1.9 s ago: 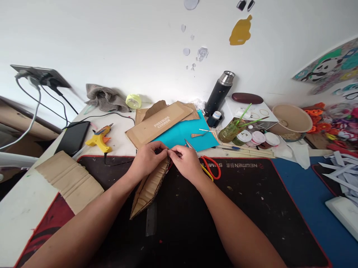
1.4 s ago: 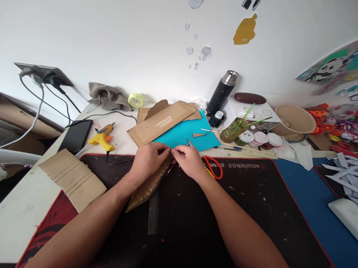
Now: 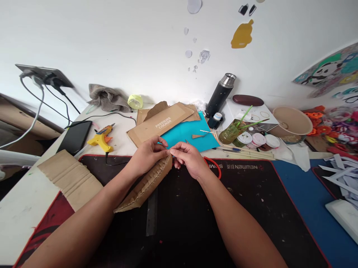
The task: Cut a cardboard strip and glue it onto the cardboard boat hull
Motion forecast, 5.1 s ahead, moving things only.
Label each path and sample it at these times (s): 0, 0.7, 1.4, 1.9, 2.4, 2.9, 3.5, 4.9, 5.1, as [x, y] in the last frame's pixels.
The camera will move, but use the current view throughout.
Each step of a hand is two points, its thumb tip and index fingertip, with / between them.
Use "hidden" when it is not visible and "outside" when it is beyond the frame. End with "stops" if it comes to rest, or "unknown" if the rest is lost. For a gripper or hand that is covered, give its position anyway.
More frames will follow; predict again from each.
cardboard boat hull: [146, 186] [170, 141] [178, 134] [173, 133] [170, 130] [169, 131] [159, 148] [158, 144] [160, 142]
left hand: [173, 151]/[167, 147] [143, 120]/[156, 131] [150, 130]/[150, 128] [144, 128]/[142, 130] [139, 125]/[137, 126] [140, 126]/[137, 127] [142, 131]/[151, 134] [152, 130]/[156, 128] [156, 132]/[158, 129]
right hand: [169, 150]/[172, 152] [203, 128]/[204, 131] [212, 125]/[213, 130] [206, 127]/[206, 131] [207, 127]/[201, 128] [203, 128]/[201, 129] [195, 133]/[195, 134] [164, 154]/[161, 148] [165, 153]/[162, 145]

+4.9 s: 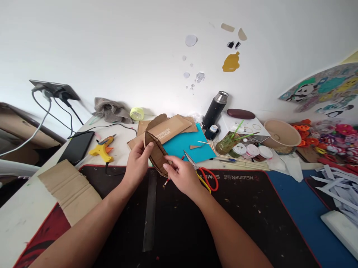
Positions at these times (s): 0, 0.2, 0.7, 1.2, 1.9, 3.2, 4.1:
cardboard boat hull: [157, 155] [160, 153] [161, 155] [159, 158] [160, 167] [158, 190] [156, 192]
left hand: [153, 141]/[156, 140] [156, 144]/[158, 141] [159, 148]/[159, 144] [155, 147]/[156, 142] [157, 145]/[159, 139] [170, 153]/[167, 163] [171, 155]/[169, 164]
right hand: [163, 165]/[160, 159] [164, 164]/[161, 155] [166, 161]/[165, 157] [163, 163]/[164, 161] [172, 155]/[170, 154] [167, 161]/[169, 160] [169, 156]/[170, 160]

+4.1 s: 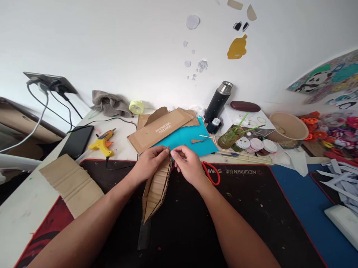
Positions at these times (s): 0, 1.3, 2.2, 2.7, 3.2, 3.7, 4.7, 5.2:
cardboard boat hull: [157, 186] [158, 182] [157, 179] [156, 181] [155, 176] [155, 176] [156, 180] [157, 181]
left hand: [172, 149]/[170, 158] [175, 158]/[176, 156] [172, 150]/[176, 160] [171, 149]/[175, 164] [165, 146]/[173, 159] [167, 146]/[174, 160] [173, 153]/[173, 155] [174, 158]/[174, 157]
right hand: [170, 150]/[171, 155] [176, 146]/[179, 152] [180, 142]/[180, 147] [179, 143]/[180, 149] [180, 142]/[179, 147] [174, 147]/[176, 149] [172, 148]/[173, 151] [175, 145]/[174, 148]

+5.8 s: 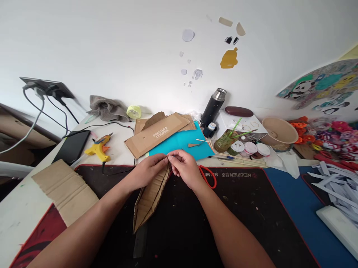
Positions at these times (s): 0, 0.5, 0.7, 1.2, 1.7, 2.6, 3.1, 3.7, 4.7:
cardboard boat hull: [151, 195] [150, 193] [151, 192] [152, 188] [153, 178] [154, 179] [155, 180] [160, 183] [163, 183]
left hand: [171, 158]/[171, 168] [169, 156]/[169, 163] [168, 153]/[167, 161] [165, 150]/[166, 155] [153, 142]/[158, 145] [154, 143]/[156, 147] [154, 142]/[157, 146] [157, 144]/[160, 149] [156, 144]/[154, 147]
right hand: [167, 156]/[167, 157] [169, 153]/[168, 155] [168, 153]/[168, 155] [165, 156]/[165, 154] [159, 162]/[160, 161] [160, 164]/[158, 161] [160, 164]/[159, 160] [163, 160]/[161, 157] [164, 159]/[162, 157]

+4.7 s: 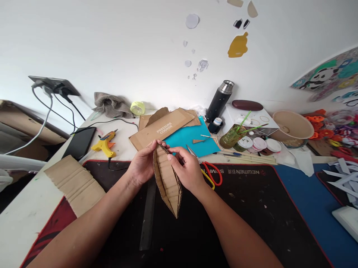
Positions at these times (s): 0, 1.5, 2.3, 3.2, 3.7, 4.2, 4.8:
cardboard boat hull: [167, 179] [172, 185] stops
left hand: [160, 140]/[158, 143] [165, 144]/[162, 150] [164, 145]/[162, 149] [163, 144]/[167, 147] [163, 145]/[164, 148] stops

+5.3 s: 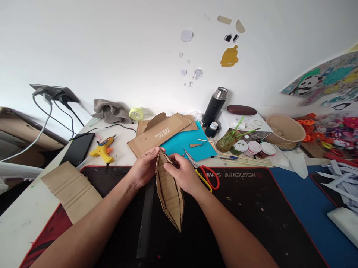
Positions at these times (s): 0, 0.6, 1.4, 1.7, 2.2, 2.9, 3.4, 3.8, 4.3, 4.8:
cardboard boat hull: [169, 190] [169, 184] [160, 187] [159, 187] [162, 189] [158, 179] [177, 151] [166, 147] [163, 148] [163, 149]
left hand: [160, 148]/[163, 150] [171, 156]/[169, 155] [170, 155]/[168, 158] [170, 157]/[167, 159] [173, 159]/[170, 160] [171, 163]/[174, 153] [162, 154]/[164, 142] [152, 141]/[151, 139] [147, 138]/[151, 139] [139, 137]/[148, 134]
right hand: [164, 163]/[164, 163] [168, 157]/[169, 157] [170, 155]/[171, 157] [169, 156]/[170, 158] [172, 155]/[171, 157] [178, 149]/[178, 153] [200, 140]/[199, 144] [183, 146]/[184, 145] [177, 150]/[178, 150] [177, 151]/[177, 150]

